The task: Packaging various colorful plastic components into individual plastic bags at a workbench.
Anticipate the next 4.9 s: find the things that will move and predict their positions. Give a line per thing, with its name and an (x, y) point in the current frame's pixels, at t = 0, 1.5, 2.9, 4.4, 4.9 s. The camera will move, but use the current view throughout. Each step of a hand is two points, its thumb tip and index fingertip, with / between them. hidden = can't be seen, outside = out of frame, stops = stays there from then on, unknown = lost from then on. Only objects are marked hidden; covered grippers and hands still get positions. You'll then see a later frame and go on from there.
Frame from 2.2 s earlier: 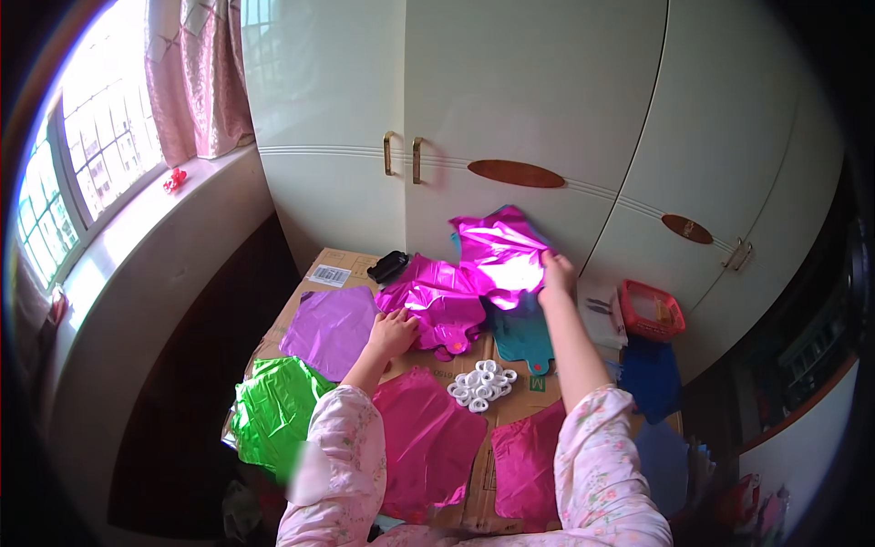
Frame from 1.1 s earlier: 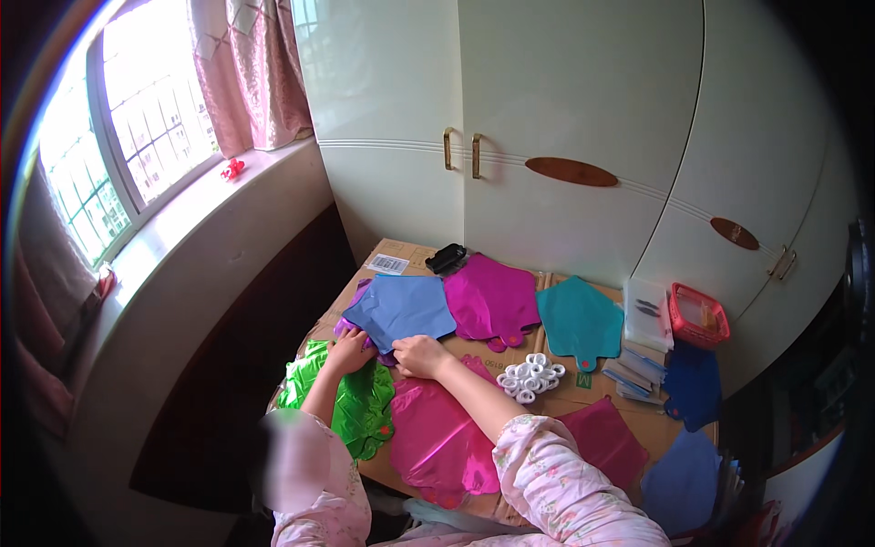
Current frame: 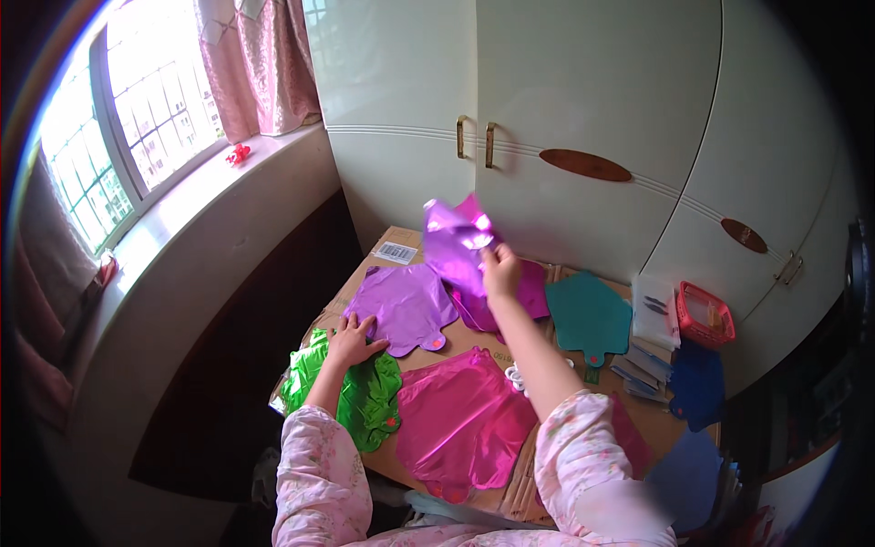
stack of colorful foil balloons: (459, 243) (345, 381) (569, 264) (580, 456) (574, 465)
left hand: (389, 345)/(372, 315) (305, 411)/(294, 390) (333, 435)/(319, 418) (540, 474)/(547, 461) (528, 542)/(535, 538)
right hand: (481, 248)/(485, 258) (357, 434)/(356, 430) (612, 246)/(609, 240) (616, 457)/(635, 434) (598, 449)/(622, 424)

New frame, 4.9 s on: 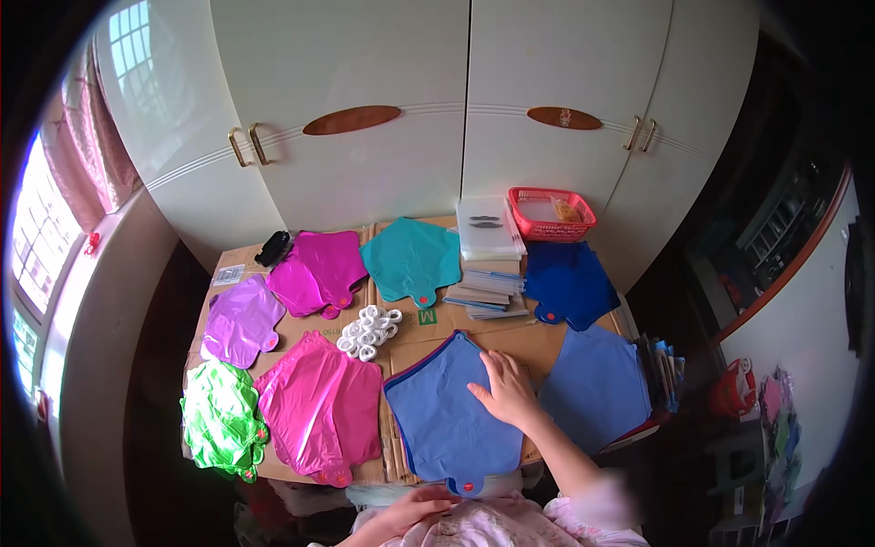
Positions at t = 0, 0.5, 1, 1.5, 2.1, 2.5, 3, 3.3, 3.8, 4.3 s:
stack of colorful foil balloons: (451, 410) (447, 422) (455, 427) (460, 428) (457, 423) (456, 421) (457, 416) (458, 416) (461, 416) (472, 416)
left hand: (446, 501)/(455, 494) (455, 479)/(471, 490) (460, 489)/(467, 495) (453, 478)/(472, 490) (458, 473)/(467, 484) (463, 471)/(469, 481) (460, 473)/(472, 483) (433, 474)/(441, 470) (416, 426)/(396, 425) (444, 430)/(433, 430)
right hand: (470, 386)/(488, 352) (468, 404)/(486, 370) (463, 340)/(460, 333) (461, 351)/(469, 354) (452, 345)/(464, 349) (450, 353)/(456, 341) (445, 417)/(441, 400) (444, 417)/(436, 394) (438, 426)/(430, 395) (442, 429)/(438, 396)

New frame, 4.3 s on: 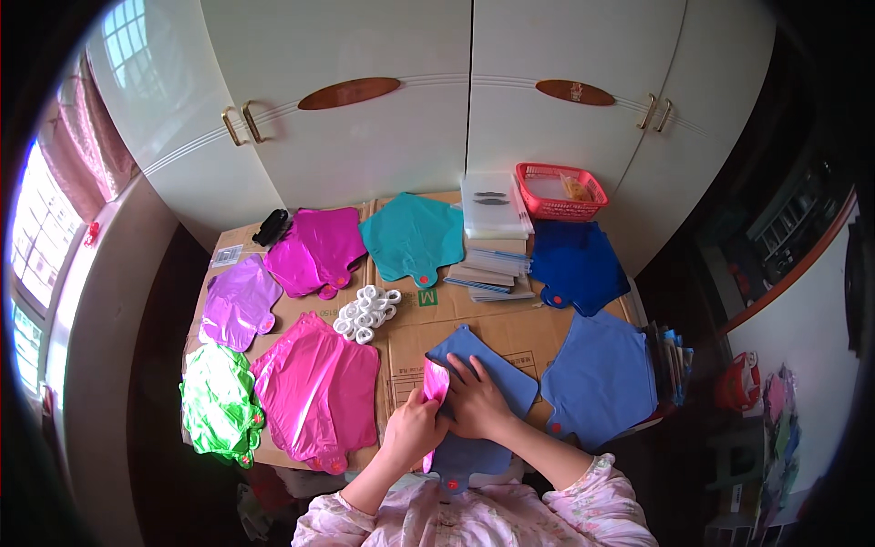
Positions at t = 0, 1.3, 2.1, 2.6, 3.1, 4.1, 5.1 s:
stack of colorful foil balloons: (473, 403) (477, 404) (475, 403) (473, 388) stops
left hand: (443, 417)/(432, 416) (436, 419)/(444, 377) (439, 422)/(448, 376) (439, 403)/(439, 353) (428, 371)/(427, 327) (438, 440)/(436, 362) (444, 437)/(456, 369)
right hand: (441, 415)/(438, 381) (460, 377)/(464, 374) (458, 383)/(464, 366) (446, 400)/(449, 377) (446, 420)/(447, 374) (450, 446)/(449, 373) (470, 340)/(480, 322)

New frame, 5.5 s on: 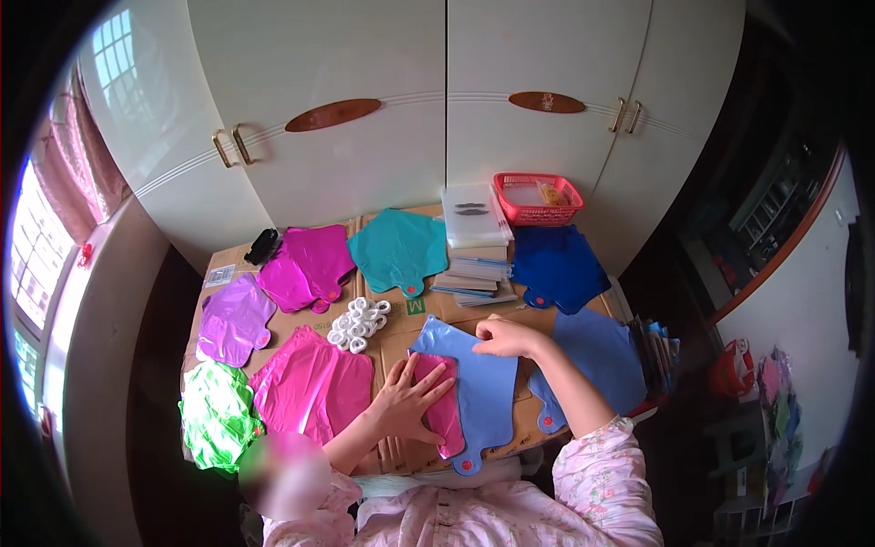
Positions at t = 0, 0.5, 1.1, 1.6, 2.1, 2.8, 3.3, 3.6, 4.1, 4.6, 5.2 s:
stack of colorful foil balloons: (463, 388) (460, 381) (452, 381) (444, 375) (445, 376) (445, 377) (446, 376) (448, 377) (447, 380) stops
left hand: (442, 441)/(452, 378) (446, 433)/(449, 370) (446, 433)/(448, 368) (442, 431)/(437, 377) (430, 366)/(422, 363) (422, 369)/(415, 365) (423, 372)/(414, 368) (430, 375)/(434, 361) (441, 365)/(451, 337) (454, 378)/(449, 328) (453, 380)/(450, 329)
right hand: (474, 351)/(477, 340) (471, 347)/(477, 337) (486, 390)/(493, 366) (450, 409)/(450, 379) (450, 409)/(450, 381) (448, 411)/(448, 385) (450, 412)/(448, 386) (450, 413)/(448, 385) (449, 416)/(447, 385) (469, 380)/(463, 370) (481, 404)/(470, 372)

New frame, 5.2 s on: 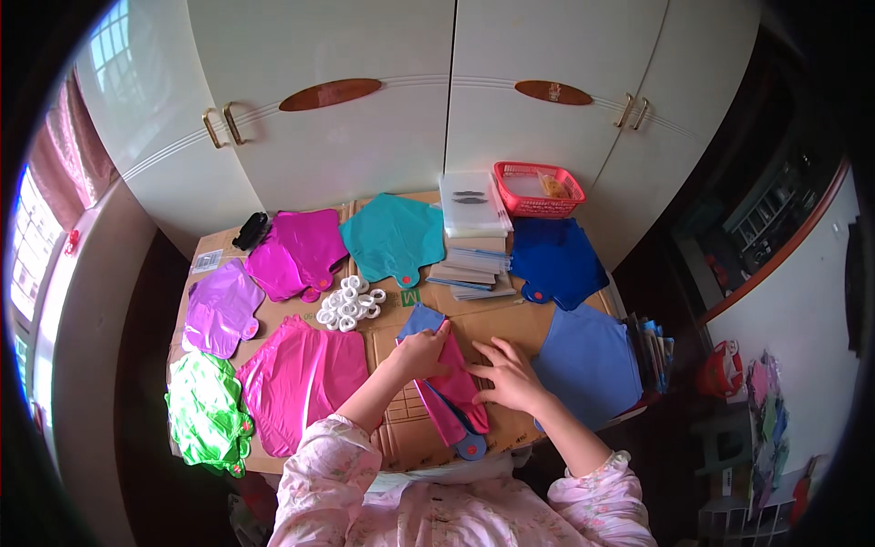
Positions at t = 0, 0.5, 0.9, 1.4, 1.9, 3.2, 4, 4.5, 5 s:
left hand: (447, 375)/(444, 321) (450, 378)/(443, 317) (431, 364)/(416, 310) (428, 385)/(398, 337) (431, 391)/(415, 383) (432, 393)/(418, 384) (434, 391)/(420, 384) stops
right hand: (475, 400)/(465, 367) (480, 426)/(475, 411) (459, 407)/(450, 390) (457, 409)/(445, 393) (456, 410)/(445, 395) (461, 400)/(459, 379) (456, 405)/(445, 390) (462, 402)/(459, 382) (463, 401)/(458, 383)

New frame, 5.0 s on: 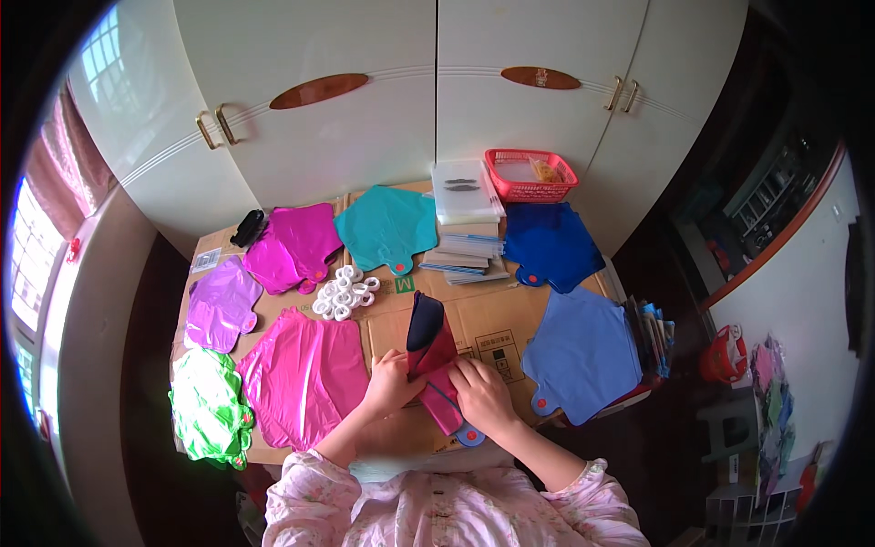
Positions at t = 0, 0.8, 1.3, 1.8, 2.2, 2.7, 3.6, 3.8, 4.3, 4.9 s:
stack of colorful foil balloons: (436, 369) (440, 376) (452, 391) (458, 400) (456, 402) (459, 402) (461, 407) (459, 408) (452, 407) (452, 427)
left hand: (427, 381)/(421, 368) (422, 381)/(423, 372) (418, 389)/(432, 373) (418, 399)/(431, 373) (418, 404)/(429, 375) (420, 406)/(430, 376) (420, 406)/(430, 376) (419, 407)/(430, 377) (424, 443)/(436, 419) (435, 451)/(438, 446)
right hand: (460, 387)/(454, 369) (460, 386)/(455, 365) (454, 394)/(456, 373) (458, 397)/(461, 368) (465, 407)/(460, 375) (462, 364)/(453, 359) (446, 398)/(436, 365) (444, 404)/(436, 366) (445, 426)/(435, 366) (459, 448)/(441, 392)

